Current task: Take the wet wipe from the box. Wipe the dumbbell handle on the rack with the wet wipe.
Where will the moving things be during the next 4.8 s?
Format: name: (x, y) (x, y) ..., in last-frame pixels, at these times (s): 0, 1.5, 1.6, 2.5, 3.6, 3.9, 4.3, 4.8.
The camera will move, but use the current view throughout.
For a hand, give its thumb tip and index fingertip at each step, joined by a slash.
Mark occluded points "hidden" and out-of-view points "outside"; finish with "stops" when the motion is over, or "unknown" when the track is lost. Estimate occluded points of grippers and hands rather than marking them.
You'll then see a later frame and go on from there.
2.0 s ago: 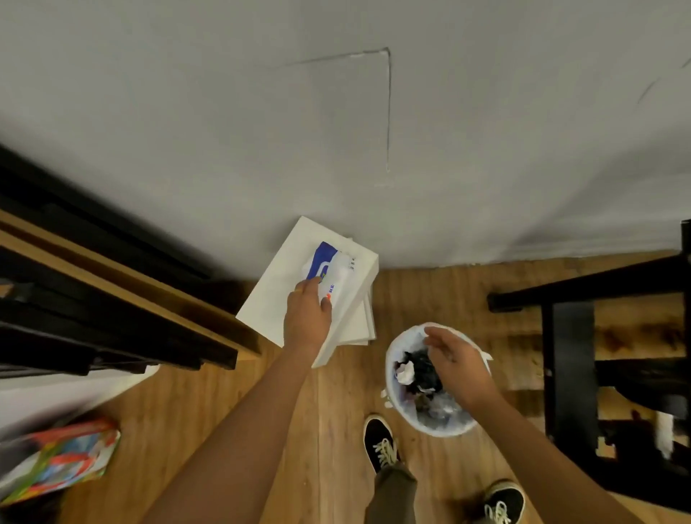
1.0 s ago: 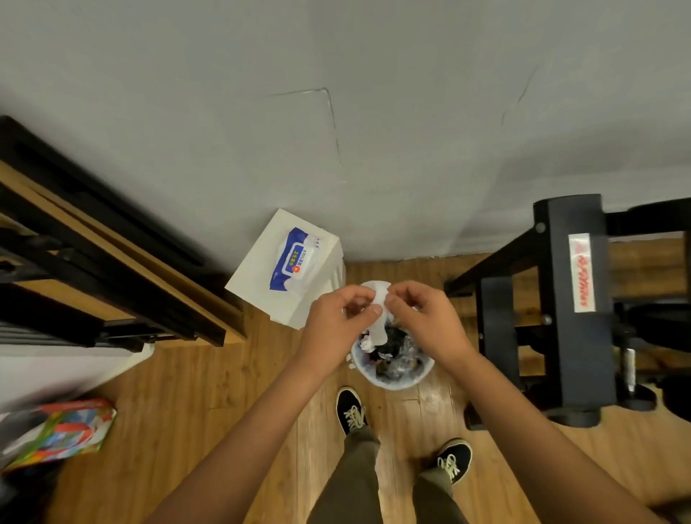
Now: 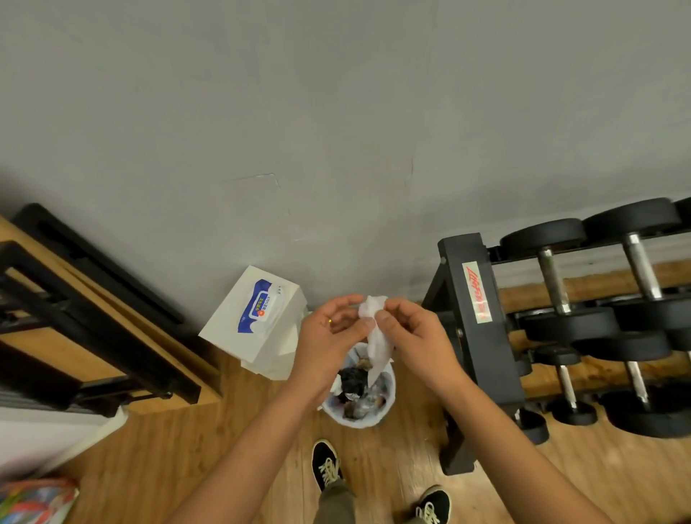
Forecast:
white wet wipe: (377, 337) (384, 338) (383, 327) (376, 342) (559, 319) (584, 291) (592, 263) (570, 261)
left hand: (369, 323)/(364, 299) (363, 321)/(371, 317) (362, 316)/(372, 306) (362, 329)/(364, 314) (537, 315)/(542, 307) (500, 295)/(492, 275) (491, 280)/(480, 260) (486, 283)/(478, 261)
right hand: (379, 313)/(370, 313) (396, 318)/(385, 308) (402, 310)/(386, 298) (386, 336)/(389, 327) (558, 318)/(556, 298) (587, 290)/(580, 274) (600, 261)/(590, 245) (575, 256)/(572, 249)

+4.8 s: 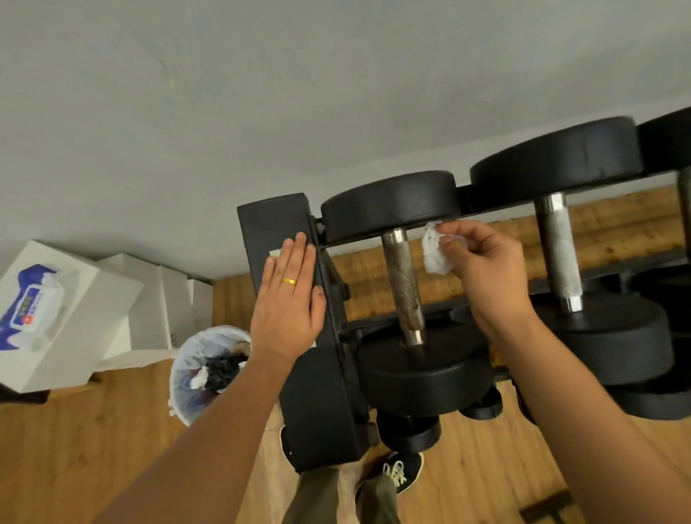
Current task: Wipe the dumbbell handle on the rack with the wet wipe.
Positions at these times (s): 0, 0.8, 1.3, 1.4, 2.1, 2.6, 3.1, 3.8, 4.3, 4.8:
white wet wipe: (435, 250) (420, 255) (427, 282) (422, 259) (437, 321) (430, 272) (425, 286) (435, 318) (434, 330) (416, 281)
right hand: (445, 240)/(440, 228) (413, 244)/(411, 232) (424, 263)/(413, 253) (420, 245)/(411, 235) (432, 303)/(421, 295) (430, 265)/(424, 246) (420, 271)/(414, 260) (425, 306)/(420, 297) (425, 324)/(425, 317) (411, 266)/(411, 257)

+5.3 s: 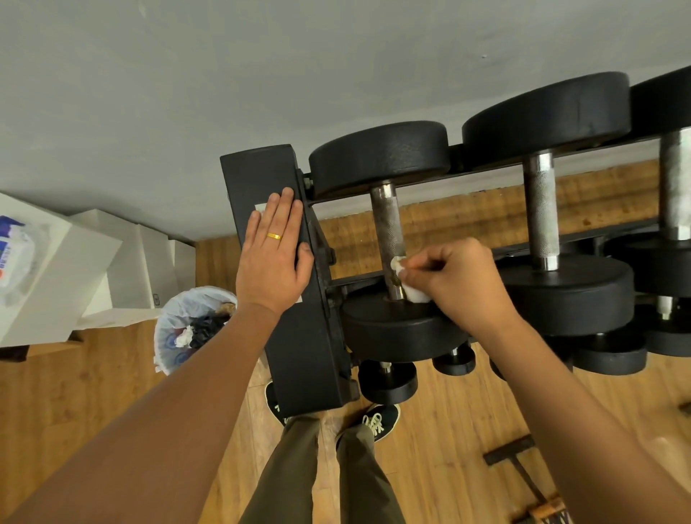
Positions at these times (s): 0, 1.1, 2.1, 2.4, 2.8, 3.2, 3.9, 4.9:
white wet wipe: (408, 283) (405, 230) (402, 274) (406, 290) (408, 291) (376, 202) (376, 248) (365, 208)
right hand: (401, 271)/(401, 269) (402, 215)/(405, 205) (396, 255)/(395, 252) (400, 285)/(400, 283) (400, 285)/(401, 286) (418, 227)/(382, 211) (449, 259)/(382, 254) (431, 218)/(377, 215)

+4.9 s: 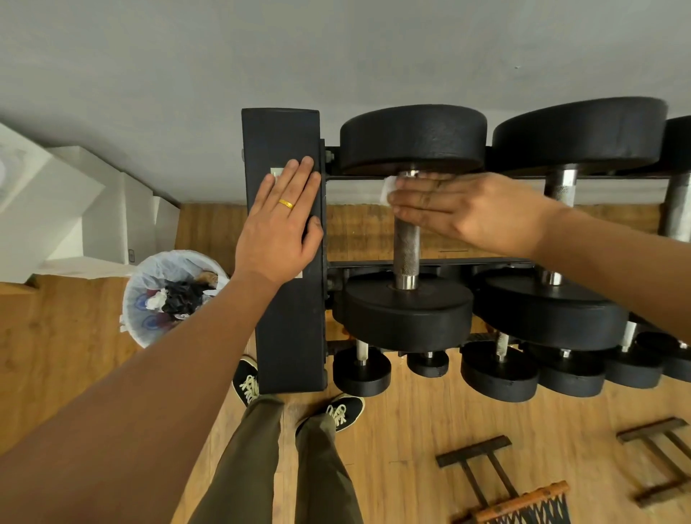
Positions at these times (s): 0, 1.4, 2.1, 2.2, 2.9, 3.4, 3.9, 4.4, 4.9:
white wet wipe: (388, 191) (389, 261) (389, 196) (390, 226) (391, 260) (470, 221) (592, 221) (585, 195) (591, 199)
left hand: (312, 210)/(310, 168) (313, 211)/(310, 169) (313, 211)/(312, 170) (312, 211)/(311, 169) (313, 213)/(312, 170) (316, 210)/(320, 176) (488, 184)/(490, 156) (486, 170)/(484, 136) (484, 168)/(486, 133)
right hand: (452, 213)/(400, 200) (439, 270)/(401, 272) (452, 221)/(397, 204) (451, 259)/(395, 244) (456, 283)/(396, 270) (483, 222)/(474, 201) (606, 220)/(605, 191) (596, 189)/(591, 177) (599, 194)/(592, 183)

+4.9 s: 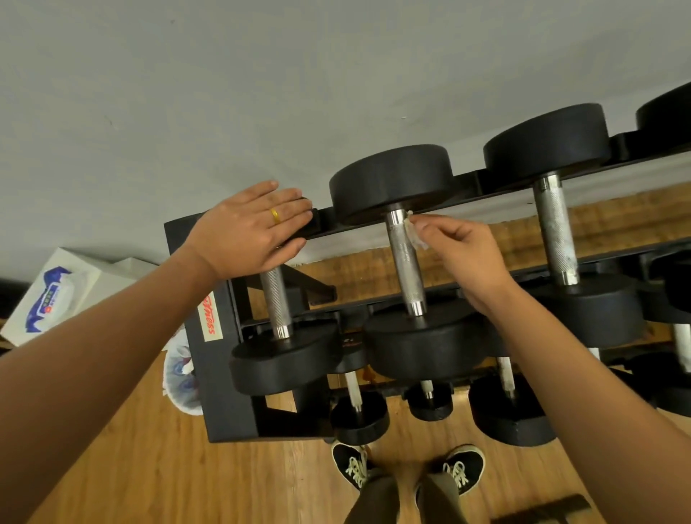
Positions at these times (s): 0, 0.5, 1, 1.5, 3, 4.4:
white wet wipe: (416, 232) (413, 231) (415, 218) (415, 219) (431, 292) (426, 297)
right hand: (421, 227)/(412, 218) (410, 224)/(410, 215) (416, 223)/(411, 211) (417, 219)/(413, 209) (432, 287)/(424, 282) (430, 299)/(424, 294)

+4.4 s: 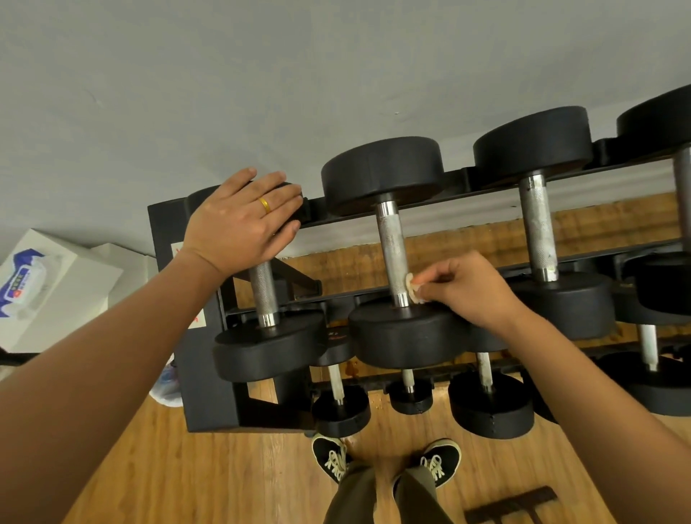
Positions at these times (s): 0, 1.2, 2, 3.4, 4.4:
white wet wipe: (412, 288) (396, 217) (395, 257) (391, 226) (399, 278)
right hand: (416, 291)/(410, 286) (406, 213)/(398, 203) (399, 254)/(397, 252) (398, 230)/(397, 227) (399, 279)/(402, 279)

